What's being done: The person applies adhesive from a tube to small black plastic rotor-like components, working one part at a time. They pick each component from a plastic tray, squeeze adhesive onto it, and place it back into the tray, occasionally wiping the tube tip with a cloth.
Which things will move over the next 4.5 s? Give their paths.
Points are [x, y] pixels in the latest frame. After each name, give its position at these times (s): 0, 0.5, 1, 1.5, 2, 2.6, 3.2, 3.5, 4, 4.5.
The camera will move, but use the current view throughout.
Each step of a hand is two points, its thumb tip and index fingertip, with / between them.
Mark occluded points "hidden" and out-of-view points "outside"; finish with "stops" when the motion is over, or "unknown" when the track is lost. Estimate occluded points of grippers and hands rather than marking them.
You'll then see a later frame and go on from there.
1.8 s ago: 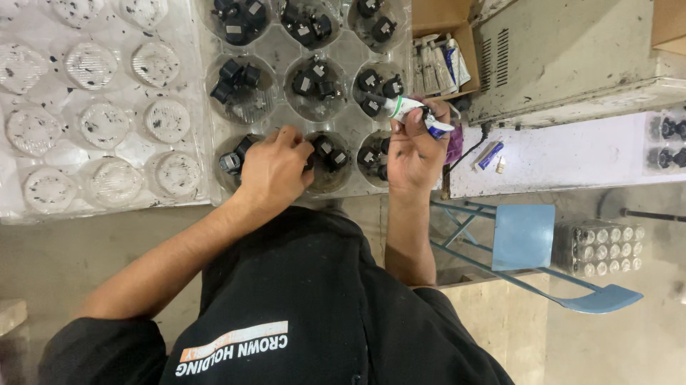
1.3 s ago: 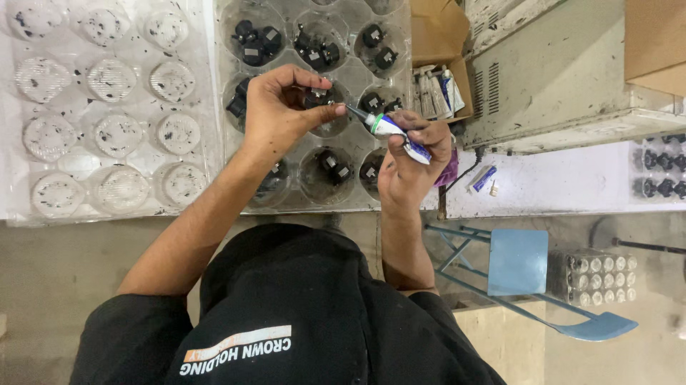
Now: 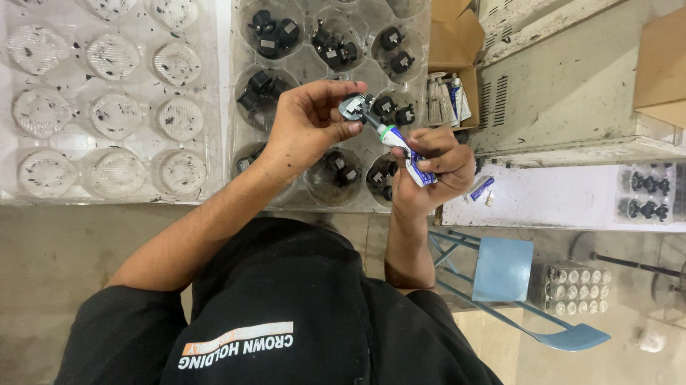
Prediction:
white and blue adhesive tube: [403, 148] [406, 140] [398, 155] [394, 163] [443, 161] [443, 162] [403, 108] [386, 118] [383, 129] [385, 136]
black plastic rotor component: [355, 108] [357, 115] [358, 130] [354, 130] [326, 174] [326, 189] stops
black plastic rotor component: [336, 161] [336, 161] hidden hidden hidden [338, 168] [336, 69] [334, 67] [339, 77] [339, 84]
left hand: [360, 126]/[364, 88] [354, 125]/[361, 98] [346, 130]/[370, 127] [340, 126]/[371, 121] [314, 175]/[337, 165] [329, 168]/[348, 161] [342, 86]/[325, 47] [338, 87]/[340, 46] [340, 98]/[347, 57] [345, 105]/[347, 64]
right hand: [400, 140]/[429, 162] [407, 136]/[432, 156] [392, 148]/[422, 172] [389, 155]/[416, 177] [443, 160]/[471, 182] [443, 164]/[466, 182] [395, 110]/[430, 122] [381, 114]/[413, 126] [379, 123]/[408, 143] [376, 128]/[408, 151]

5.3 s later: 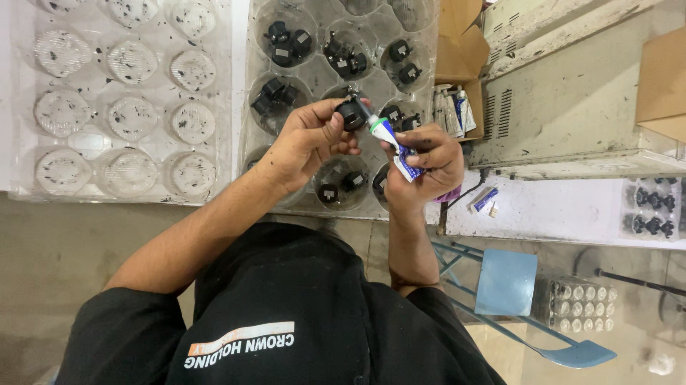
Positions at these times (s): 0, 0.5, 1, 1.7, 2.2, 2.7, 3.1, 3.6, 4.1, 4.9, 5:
white and blue adhesive tube: [393, 144] [393, 148] [444, 165] [451, 174] [430, 164] [415, 154] [416, 155] [425, 157] [428, 157] [423, 141] [420, 149]
black plastic rotor component: [350, 114] [347, 118] [342, 163] [341, 167] [339, 170] [339, 170] [339, 170] [339, 170] [339, 170] hidden hidden
black plastic rotor component: [354, 180] [354, 180] [354, 180] [363, 154] [371, 135] [361, 115] [368, 116] [372, 129] [370, 129] [365, 127] [363, 129]
left hand: [342, 115]/[363, 105] [336, 114]/[361, 109] [329, 168]/[344, 150] [357, 188]/[360, 176] [369, 152]/[371, 120] [372, 134]/[367, 98] [368, 135]/[368, 101] [372, 146]/[376, 113] [370, 146]/[373, 115] [352, 131]/[373, 123] [350, 132]/[372, 123]
right hand: [386, 136]/[417, 157] [381, 143]/[415, 160] [440, 164]/[468, 181] [457, 174]/[468, 167] [437, 166]/[444, 167] [410, 149]/[440, 164] [409, 148]/[439, 167] [420, 146]/[450, 170] [423, 146]/[452, 172] [416, 141]/[442, 156] [411, 145]/[442, 163]

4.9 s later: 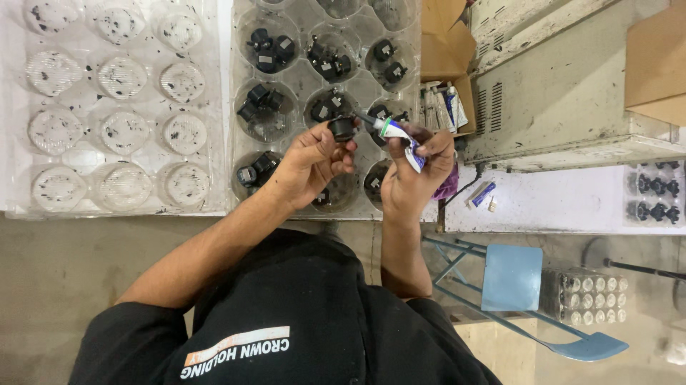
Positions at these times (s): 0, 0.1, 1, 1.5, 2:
white and blue adhesive tube: [401, 139] [399, 147] [384, 167] [387, 181] [427, 171]
black plastic rotor component: [342, 128] [340, 130] [341, 143] [337, 147] [346, 166]
left hand: [330, 133]/[352, 124] [327, 134]/[350, 124] [330, 143]/[355, 135] [317, 155]/[355, 138] [346, 179]/[343, 158]
right hand: [394, 139]/[422, 152] [389, 143]/[421, 160] [377, 161]/[405, 181] [379, 172]/[409, 191] [422, 169]/[452, 189]

